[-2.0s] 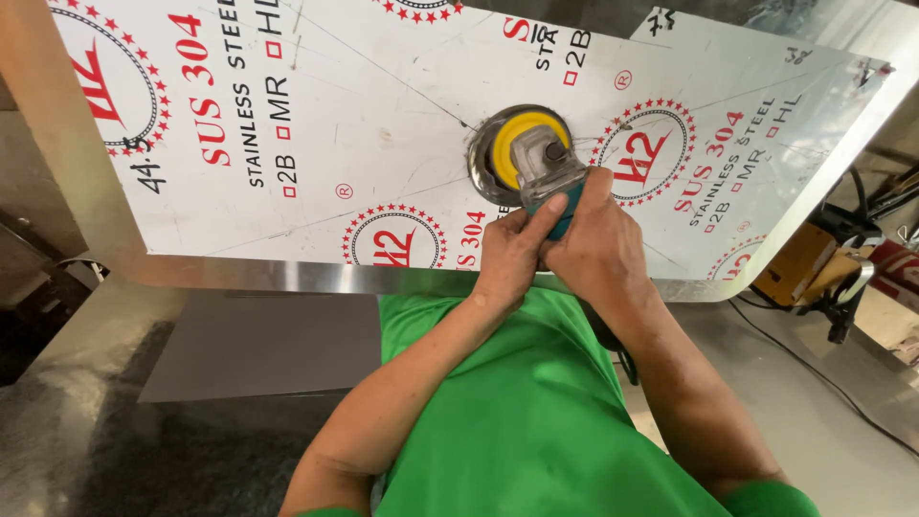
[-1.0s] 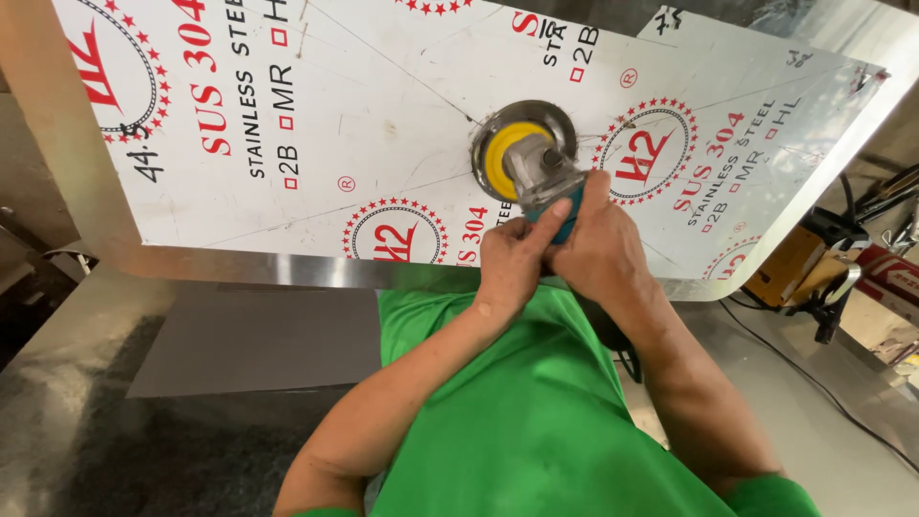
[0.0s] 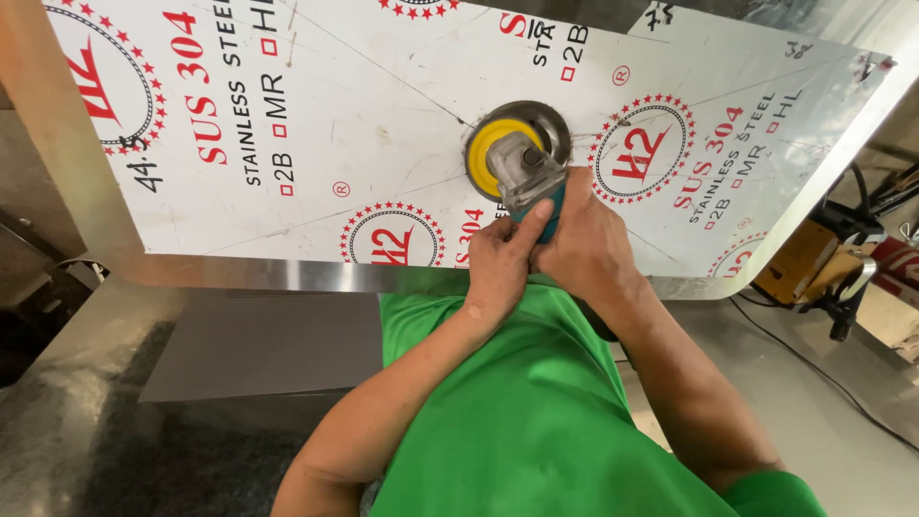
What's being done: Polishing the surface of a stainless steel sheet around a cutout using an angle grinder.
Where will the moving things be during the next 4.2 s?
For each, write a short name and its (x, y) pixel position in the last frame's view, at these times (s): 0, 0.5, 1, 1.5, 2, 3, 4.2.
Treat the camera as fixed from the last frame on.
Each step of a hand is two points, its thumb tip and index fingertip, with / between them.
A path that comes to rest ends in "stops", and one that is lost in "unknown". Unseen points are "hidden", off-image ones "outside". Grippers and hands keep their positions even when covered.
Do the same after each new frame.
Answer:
left hand: (545, 210)/(530, 251) (536, 208)/(543, 237) (533, 210)/(544, 238) (536, 203)/(544, 236) (548, 196)/(554, 234) (545, 198)/(553, 237) (548, 201)/(549, 242)

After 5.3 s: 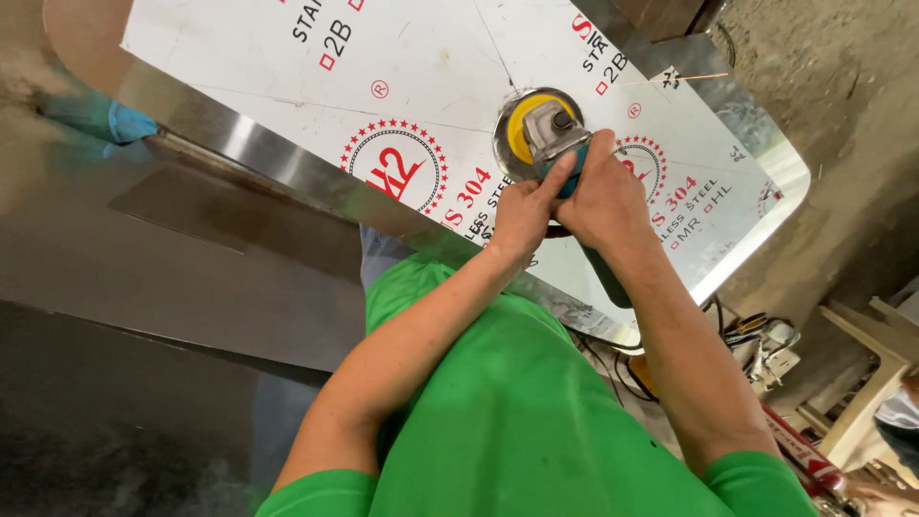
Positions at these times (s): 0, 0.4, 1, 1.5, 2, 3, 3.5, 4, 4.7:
left hand: (564, 160)/(570, 200) (566, 164)/(566, 208) (564, 166)/(562, 211) (561, 164)/(566, 205) (556, 172)/(567, 209) (558, 170)/(569, 204) (564, 174)/(567, 217) (577, 169)/(569, 214) (588, 167)/(565, 216)

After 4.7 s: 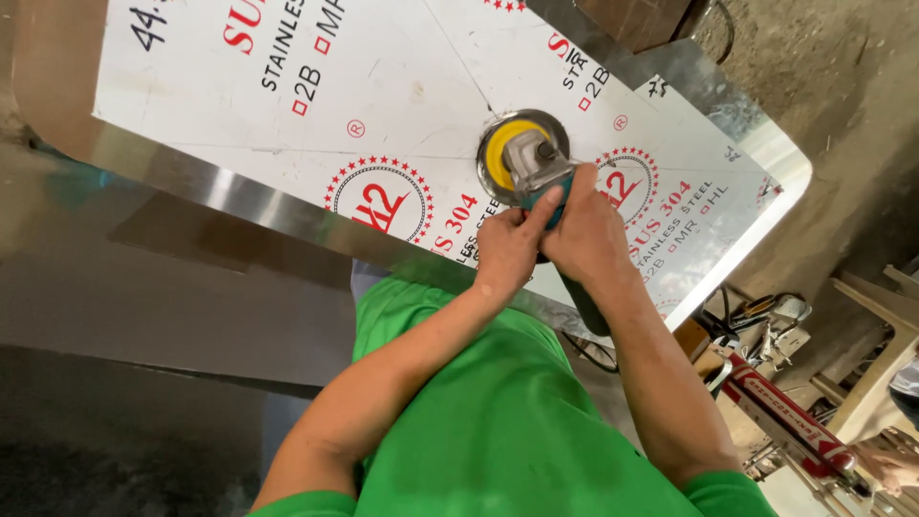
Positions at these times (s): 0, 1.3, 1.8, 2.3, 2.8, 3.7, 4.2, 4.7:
teal angle grinder with yellow disc: (537, 169) (525, 181) (519, 183) (525, 186) (524, 196) (523, 190) stops
left hand: (556, 198)/(537, 242) (535, 210)/(541, 231) (532, 210)/(534, 236) (537, 215)/(532, 245) (536, 224)/(529, 256) (528, 217)/(532, 242) (521, 217)/(527, 243) (522, 211)/(529, 235)
right hand: (546, 220)/(577, 185) (524, 235)/(562, 177) (520, 232)/(559, 186) (519, 240)/(560, 194) (519, 250)/(558, 205) (518, 244)/(558, 199) stops

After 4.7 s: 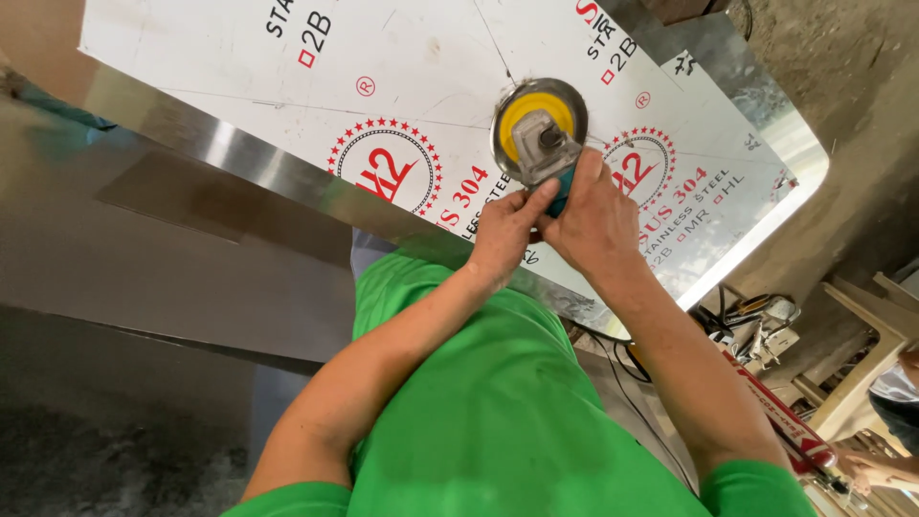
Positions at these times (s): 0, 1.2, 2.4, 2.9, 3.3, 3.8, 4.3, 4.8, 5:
teal angle grinder with yellow disc: (547, 154) (588, 154) (571, 161) (561, 142) (560, 145) (558, 148) (558, 137) (567, 145) (572, 132)
left hand: (547, 182)/(551, 210) (599, 193)/(599, 204) (579, 199)/(584, 213) (566, 181)/(570, 197) (565, 183)/(565, 207) (565, 186)/(565, 209) (562, 172)/(566, 195) (572, 181)/(572, 211) (574, 168)/(570, 200)
right hand: (540, 211)/(586, 164) (579, 211)/(629, 146) (570, 218)/(610, 153) (556, 198)/(602, 141) (557, 201)/(603, 146) (558, 202)/(601, 155) (554, 190)/(599, 144) (567, 203)/(607, 157) (568, 195)/(609, 144)

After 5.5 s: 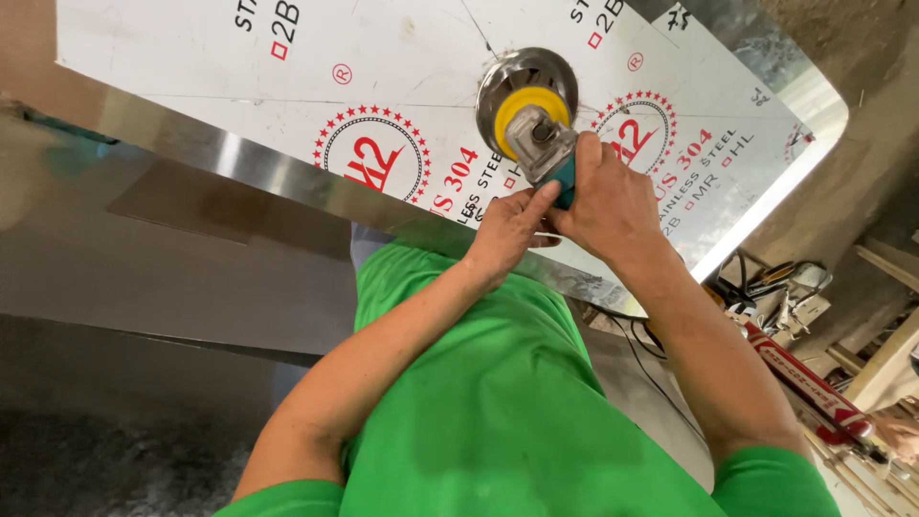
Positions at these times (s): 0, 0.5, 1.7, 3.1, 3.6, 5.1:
teal angle grinder with yellow disc: (544, 149) (549, 137) (546, 148) (567, 160) (570, 161) (577, 151)
left hand: (549, 188)/(558, 216) (554, 176)/(559, 201) (553, 186)/(548, 225) (557, 185)/(539, 219) (562, 187)/(535, 222) (568, 178)/(536, 215)
right hand: (553, 204)/(586, 153) (552, 197)/(589, 140) (546, 211)/(589, 158) (534, 212)/(598, 182) (533, 211)/(597, 186) (540, 204)/(600, 182)

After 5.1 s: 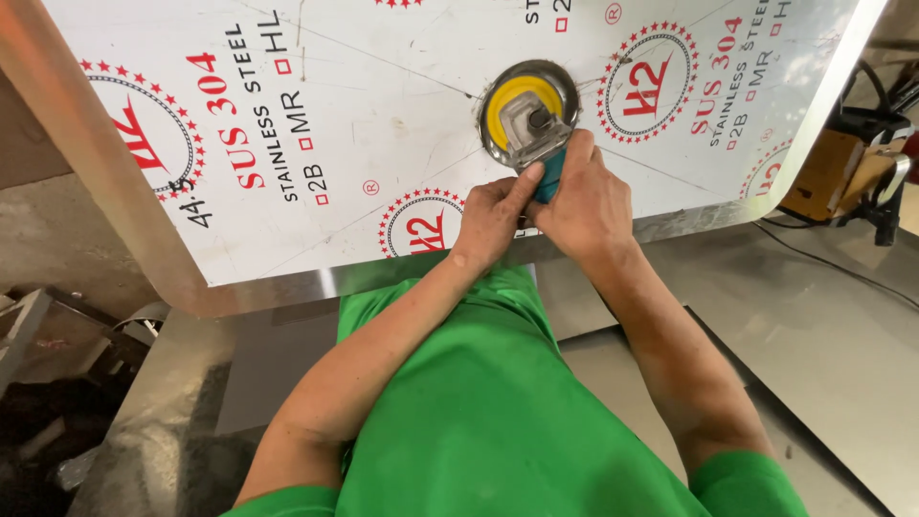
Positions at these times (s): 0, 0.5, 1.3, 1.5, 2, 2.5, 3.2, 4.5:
teal angle grinder with yellow disc: (536, 136) (542, 129) (538, 130) (541, 138) (557, 125) (566, 136) (588, 118) (582, 112)
left hand: (536, 170)/(534, 214) (542, 162)/(539, 202) (538, 159)/(534, 207) (540, 170)/(535, 217) (560, 155)/(540, 199) (567, 165)/(542, 206) (594, 146)/(556, 185) (576, 138)/(550, 188)
right hand: (530, 203)/(577, 149) (536, 200)/(583, 145) (537, 204)/(582, 148) (536, 206)/(585, 148) (550, 197)/(594, 147) (561, 205)/(608, 152) (570, 171)/(615, 146) (570, 177)/(615, 138)

